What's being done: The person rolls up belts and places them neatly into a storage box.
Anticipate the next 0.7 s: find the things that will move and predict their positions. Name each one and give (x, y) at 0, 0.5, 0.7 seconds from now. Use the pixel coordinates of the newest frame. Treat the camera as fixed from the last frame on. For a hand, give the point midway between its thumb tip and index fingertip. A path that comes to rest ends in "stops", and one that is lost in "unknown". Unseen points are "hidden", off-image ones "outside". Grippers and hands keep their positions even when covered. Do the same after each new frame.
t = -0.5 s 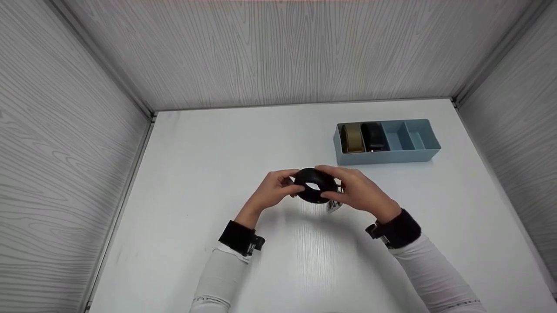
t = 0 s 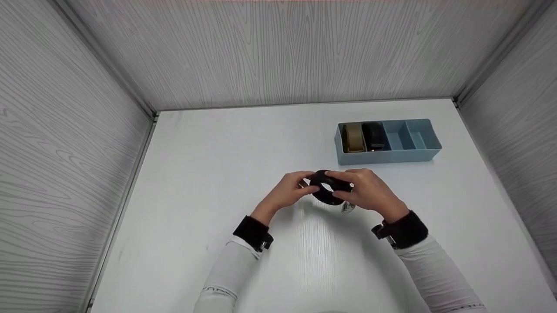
rolled black belt: (329, 188) (370, 169) (377, 164)
left hand: (316, 178) (331, 169) (337, 165)
right hand: (327, 179) (366, 159) (374, 153)

